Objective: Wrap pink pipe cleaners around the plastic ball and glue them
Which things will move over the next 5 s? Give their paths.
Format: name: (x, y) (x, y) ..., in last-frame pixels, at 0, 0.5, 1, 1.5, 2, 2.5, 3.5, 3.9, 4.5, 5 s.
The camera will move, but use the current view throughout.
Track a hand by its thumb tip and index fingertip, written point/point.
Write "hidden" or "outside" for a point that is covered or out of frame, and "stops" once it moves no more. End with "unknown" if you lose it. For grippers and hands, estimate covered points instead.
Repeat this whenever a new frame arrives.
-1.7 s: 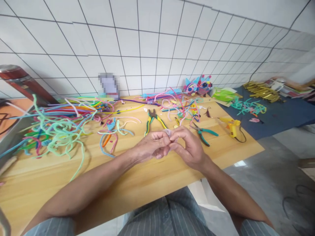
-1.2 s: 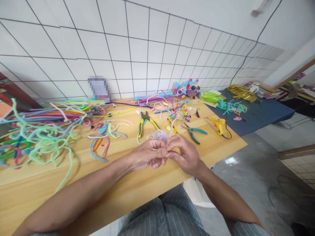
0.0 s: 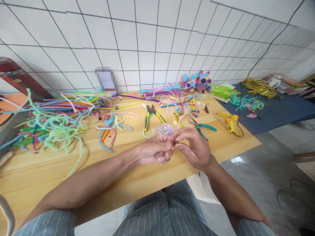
plastic ball wrapped with pink pipe cleaner: (163, 130) (163, 130) (163, 130) (163, 130) (165, 131) (160, 123) (161, 129) stops
left hand: (172, 144)/(170, 149) (172, 145)/(169, 152) (178, 143)/(176, 154) (155, 114)/(158, 114) (168, 142)/(168, 125) (159, 119)/(162, 112) (165, 132)/(165, 120) stops
right hand: (175, 145)/(176, 143) (169, 141)/(165, 142) (178, 135)/(180, 129) (188, 136)/(188, 136) (175, 137)/(176, 135) (167, 125)/(170, 118) (166, 124)/(169, 122) (166, 125)/(168, 124) stops

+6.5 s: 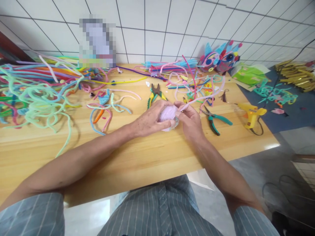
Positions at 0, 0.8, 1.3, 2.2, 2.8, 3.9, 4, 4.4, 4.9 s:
yellow hot glue gun: (253, 113) (253, 113) (253, 113) (254, 113) hidden (199, 126) stops
left hand: (173, 123)/(174, 107) (171, 123)/(174, 108) (171, 119)/(172, 107) (171, 123)/(170, 108) (171, 124)/(171, 108) (171, 121)/(178, 109) (171, 121)/(178, 110) (172, 122)/(178, 112) (171, 121)/(170, 115)
right hand: (174, 112)/(177, 112) (175, 112)/(176, 110) (172, 113)/(174, 112) (250, 117)/(266, 121) unknown

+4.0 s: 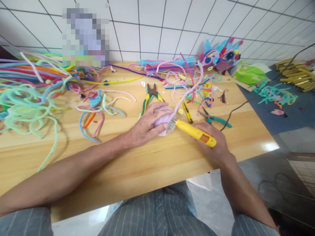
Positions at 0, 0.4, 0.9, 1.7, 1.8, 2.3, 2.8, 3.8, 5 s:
left hand: (166, 126)/(174, 113) (167, 128)/(174, 117) (166, 126)/(165, 119) stops

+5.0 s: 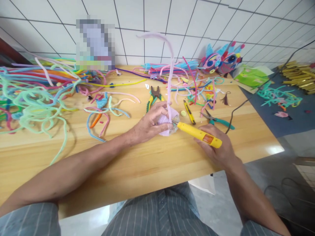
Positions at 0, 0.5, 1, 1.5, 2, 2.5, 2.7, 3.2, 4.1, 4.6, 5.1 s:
yellow hot glue gun: (199, 134) (201, 133) (201, 132) (201, 133) (261, 108) (253, 114) stops
left hand: (172, 127)/(170, 120) (173, 126)/(169, 121) (172, 127)/(170, 120) (173, 127)/(169, 120) (172, 127)/(170, 115) (172, 127)/(170, 115) (172, 128)/(171, 116) (172, 128)/(172, 116) (173, 128)/(173, 117) (172, 132)/(174, 117) (170, 133)/(175, 118)
right hand: (195, 137)/(195, 131) (196, 137)/(195, 130) (195, 137)/(195, 131) (195, 137)/(195, 131) (247, 112)/(243, 112) (255, 117)/(262, 115) (230, 117)/(230, 113) (176, 118)/(177, 114) stops

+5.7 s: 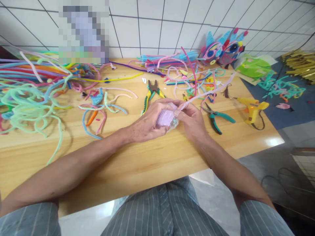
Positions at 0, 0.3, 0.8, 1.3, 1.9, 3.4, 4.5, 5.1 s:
left hand: (172, 132)/(176, 113) (169, 130)/(175, 118) (169, 128)/(175, 120) (167, 127)/(174, 119) (168, 121)/(171, 121) (165, 127)/(170, 123) (165, 127)/(175, 120) (166, 127)/(170, 121)
right hand: (173, 112)/(176, 111) (173, 111)/(177, 112) (175, 111)/(176, 110) (173, 111)/(174, 104) (171, 113)/(171, 104) (170, 110)/(169, 103) (171, 109)/(172, 103) (186, 105)/(190, 100)

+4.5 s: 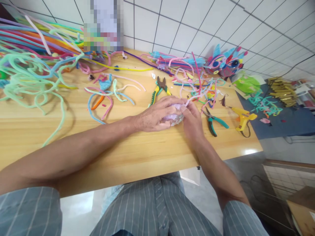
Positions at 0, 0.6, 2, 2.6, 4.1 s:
right hand: (181, 106)/(180, 101) (194, 104)/(197, 100) (176, 121)/(179, 106) (174, 121)/(179, 107) (173, 121)/(179, 106)

